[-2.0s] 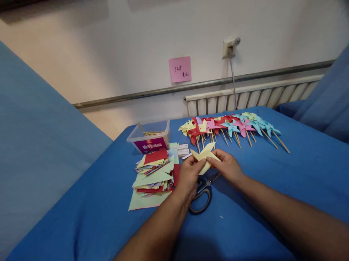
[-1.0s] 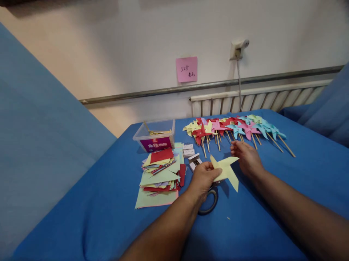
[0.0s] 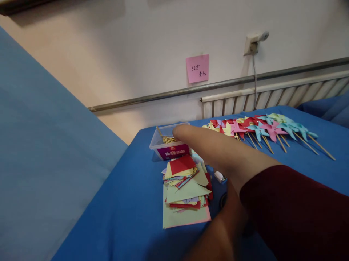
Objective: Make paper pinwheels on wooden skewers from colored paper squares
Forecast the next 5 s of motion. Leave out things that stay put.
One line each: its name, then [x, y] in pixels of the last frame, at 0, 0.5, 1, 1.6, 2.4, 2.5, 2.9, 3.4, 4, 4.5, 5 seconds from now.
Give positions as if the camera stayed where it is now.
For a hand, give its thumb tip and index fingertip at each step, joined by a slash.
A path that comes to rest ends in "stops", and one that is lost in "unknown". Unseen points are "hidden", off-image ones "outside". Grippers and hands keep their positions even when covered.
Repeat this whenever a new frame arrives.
yellow paper pinwheel: hidden hidden hidden [252, 167] [238, 158] [238, 157] [241, 158] stops
wooden skewer: hidden hidden hidden [265, 145] [260, 189] [258, 189] [256, 188] [257, 189] [257, 187] [261, 188] [261, 189]
right hand: [177, 143]/[175, 142] [179, 146]/[179, 144] [177, 139]/[177, 137] [264, 137]/[253, 133] [246, 168]/[245, 172] [245, 169]/[245, 172] [246, 170]/[245, 173] [246, 172]/[247, 174] stops

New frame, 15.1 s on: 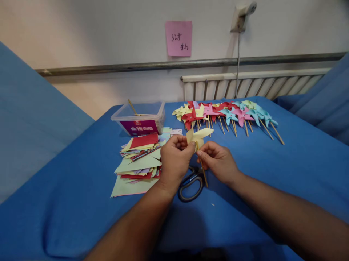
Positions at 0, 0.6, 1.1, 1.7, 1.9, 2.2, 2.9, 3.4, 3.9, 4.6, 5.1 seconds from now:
wooden skewer: [202, 166] [198, 146] [199, 147] [200, 147] [200, 146] [198, 147] [202, 168] [202, 166] [201, 164] [202, 167] [205, 168]

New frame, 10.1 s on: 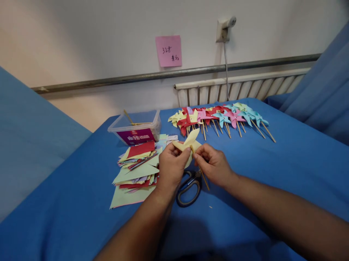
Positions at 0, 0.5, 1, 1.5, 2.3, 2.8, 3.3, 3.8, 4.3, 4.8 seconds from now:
wooden skewer: [200, 169] [200, 169] [201, 169] [199, 168] [197, 168] [198, 168] [198, 168] [197, 167] [195, 168] [202, 150]
left hand: [193, 148]/[187, 146] [193, 148]/[186, 145] [193, 148]/[186, 145] [192, 148]/[186, 146] [192, 149]/[186, 146] [193, 149]/[186, 145] [193, 149]/[186, 146] [193, 149]/[186, 146] [191, 148]/[184, 146] [186, 144]/[181, 142]
right hand: [194, 156]/[196, 159] [194, 156]/[197, 158] [195, 158]/[197, 159] [193, 152]/[196, 156] [191, 156]/[196, 158] [191, 156]/[197, 159] [191, 156]/[197, 159] [191, 156]/[196, 159] [191, 157]/[195, 157] [208, 142]/[207, 144]

